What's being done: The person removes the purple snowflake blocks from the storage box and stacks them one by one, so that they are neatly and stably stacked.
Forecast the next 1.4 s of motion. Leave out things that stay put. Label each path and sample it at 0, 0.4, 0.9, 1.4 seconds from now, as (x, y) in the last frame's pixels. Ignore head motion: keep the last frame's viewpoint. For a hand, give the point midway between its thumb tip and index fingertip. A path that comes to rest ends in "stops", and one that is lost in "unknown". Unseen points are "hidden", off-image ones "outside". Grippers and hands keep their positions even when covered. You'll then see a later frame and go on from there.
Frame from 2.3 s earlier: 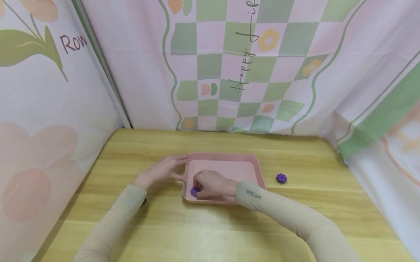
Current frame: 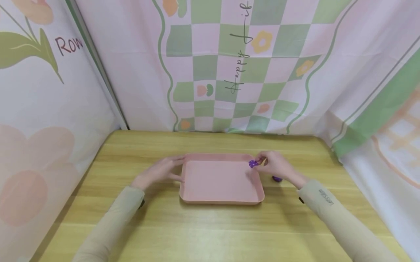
purple snowflake block: (253, 164) (264, 167) (274, 172) hidden
right hand: (264, 167) (276, 169) (285, 174) unknown

